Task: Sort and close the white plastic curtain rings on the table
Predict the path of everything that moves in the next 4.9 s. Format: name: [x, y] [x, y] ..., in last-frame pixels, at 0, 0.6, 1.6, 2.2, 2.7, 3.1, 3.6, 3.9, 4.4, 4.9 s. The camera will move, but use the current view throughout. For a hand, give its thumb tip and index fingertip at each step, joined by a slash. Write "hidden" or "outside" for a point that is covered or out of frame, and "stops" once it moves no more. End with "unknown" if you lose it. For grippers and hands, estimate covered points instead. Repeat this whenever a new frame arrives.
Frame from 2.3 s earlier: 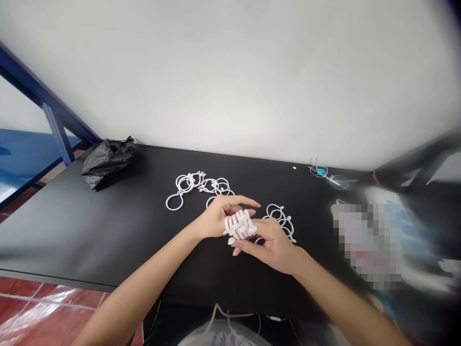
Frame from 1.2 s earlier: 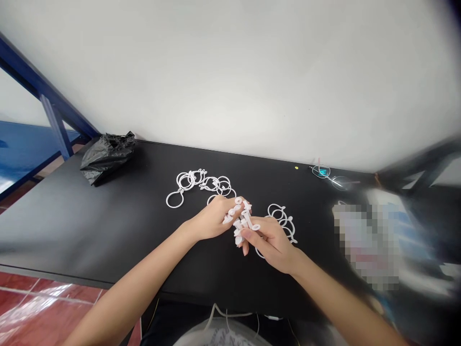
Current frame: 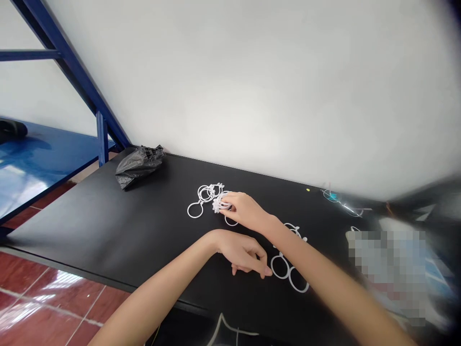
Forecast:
bunch of white curtain rings: [290, 261] [290, 261] [295, 230] [293, 226] [324, 271] [304, 255] [282, 226] [283, 231] [288, 224] [285, 228]
left hand: [273, 277]/[259, 281] [266, 234]/[263, 235] [266, 216]/[270, 220] [268, 236]/[275, 245] [269, 251]/[269, 251] [269, 227]/[265, 229] [267, 225]/[260, 226] [271, 237]/[278, 217] [265, 224]/[269, 217] [267, 227]/[272, 222]
right hand: [222, 209]/[227, 215] [307, 244]/[307, 236] [284, 232]/[285, 230] [281, 212]/[281, 215] [312, 262]/[309, 262] [297, 257]/[299, 255] [276, 225]/[281, 226] [271, 225]/[275, 225] [274, 233]/[269, 221] [279, 230]/[275, 230]

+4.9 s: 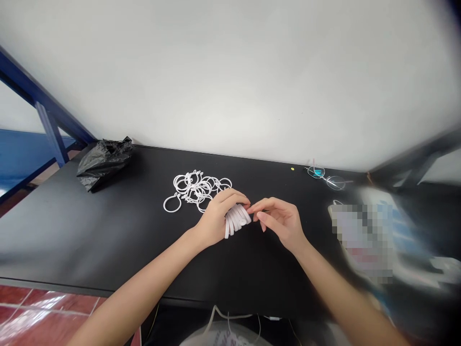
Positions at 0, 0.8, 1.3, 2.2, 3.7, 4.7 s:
bunch of white curtain rings: [237, 219] [230, 218] [233, 220] [248, 224] [243, 228] [242, 224]
left hand: [246, 212]/[250, 207] [243, 199]/[256, 196] [255, 208]/[268, 202] [244, 226]/[258, 212] [240, 224]/[247, 221] [241, 226]/[246, 219]
right hand: [256, 214]/[253, 214] [242, 229]/[251, 213] [233, 233]/[241, 210] [244, 246]/[244, 236] [240, 235]/[235, 243] [235, 228]/[236, 241]

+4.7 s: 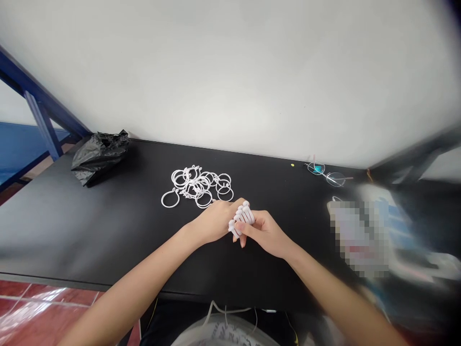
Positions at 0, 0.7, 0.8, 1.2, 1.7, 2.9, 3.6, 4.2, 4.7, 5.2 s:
bunch of white curtain rings: [241, 219] [241, 223] [241, 223] [243, 213] [245, 218] [245, 221] [243, 215] [248, 208] [245, 203] [241, 194]
left hand: [240, 221]/[245, 215] [252, 225]/[253, 224] [252, 228]/[252, 227] [240, 215]/[250, 207] [235, 219]/[227, 224] [256, 219]/[257, 211] [248, 212]/[248, 216] [246, 212]/[245, 209] [249, 207]/[249, 196] [241, 196]/[239, 196]
right hand: [234, 223]/[235, 236] [243, 239]/[234, 247] [241, 238]/[235, 248] [238, 226]/[239, 234] [239, 228]/[244, 246] [250, 215]/[243, 246] [247, 220]/[240, 242] [245, 221]/[250, 218] [246, 206]/[245, 200] [244, 206]/[245, 187]

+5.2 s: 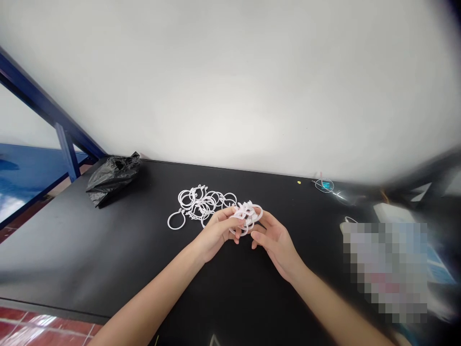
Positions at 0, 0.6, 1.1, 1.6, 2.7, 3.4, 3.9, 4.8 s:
bunch of white curtain rings: [246, 217] [199, 198] [197, 209] [199, 204] hidden hidden hidden hidden
pile of white curtain rings: [202, 205] [202, 205] [202, 205] [209, 203] [230, 215] [232, 213] [232, 207] [232, 207]
white plastic curtain ring: hidden hidden hidden hidden hidden [214, 203] [212, 202] [243, 229]
left hand: [246, 219]/[245, 219] [203, 203]/[203, 195] [206, 218]/[204, 203] [207, 220]/[201, 183] [215, 197]/[218, 190] [211, 198]/[208, 202] [214, 197]/[215, 199] [242, 247]/[248, 220]
right hand: [250, 231]/[250, 209] [252, 228]/[250, 213] [253, 227]/[251, 214] [241, 218]/[244, 201] [247, 217]/[244, 208] [259, 217]/[254, 214] [260, 216]/[255, 215] [246, 245]/[242, 245]

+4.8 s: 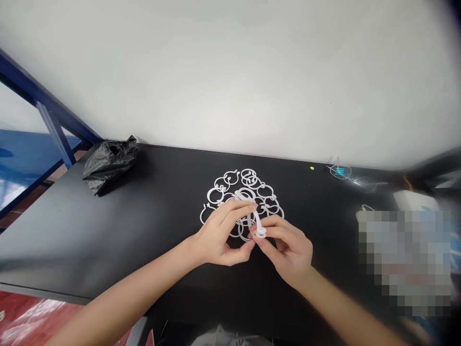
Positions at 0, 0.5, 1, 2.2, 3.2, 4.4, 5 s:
white plastic curtain ring: [256, 222] [247, 222] [246, 221] [194, 186] [184, 188] stops
white plastic curtain ring: hidden hidden hidden [215, 196] [219, 197] [245, 220] [245, 221]
left hand: [253, 239]/[261, 212] [255, 234]/[254, 209] [255, 243]/[256, 207] [202, 193]/[202, 179] [232, 205]/[234, 190] [250, 237]/[251, 205] [251, 237]/[251, 208]
right hand: [257, 237]/[255, 238] [268, 225]/[264, 223] [271, 225]/[265, 223] [274, 220]/[277, 206] [274, 215]/[272, 212] [267, 225]/[261, 222] [269, 227]/[262, 225]

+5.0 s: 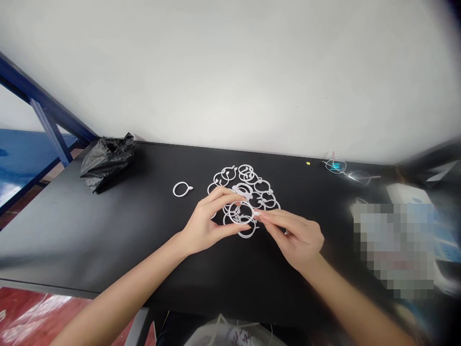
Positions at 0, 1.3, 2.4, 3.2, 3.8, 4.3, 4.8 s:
white plastic curtain ring: [242, 212] hidden [183, 191] stops
white plastic curtain ring: hidden [207, 210] [236, 211] [244, 214] [237, 221] [236, 222] [231, 219]
left hand: [248, 229]/[248, 201] [208, 202]/[203, 201] [249, 207]/[247, 213] [251, 227]/[249, 200] [252, 228]/[247, 214] [248, 226]/[244, 219] [245, 227]/[240, 214]
right hand: [266, 219]/[258, 216] [262, 216]/[257, 214] [255, 221]/[253, 212] [263, 215]/[257, 215] [261, 224]/[251, 219] [260, 225]/[250, 221] [263, 222]/[255, 219]

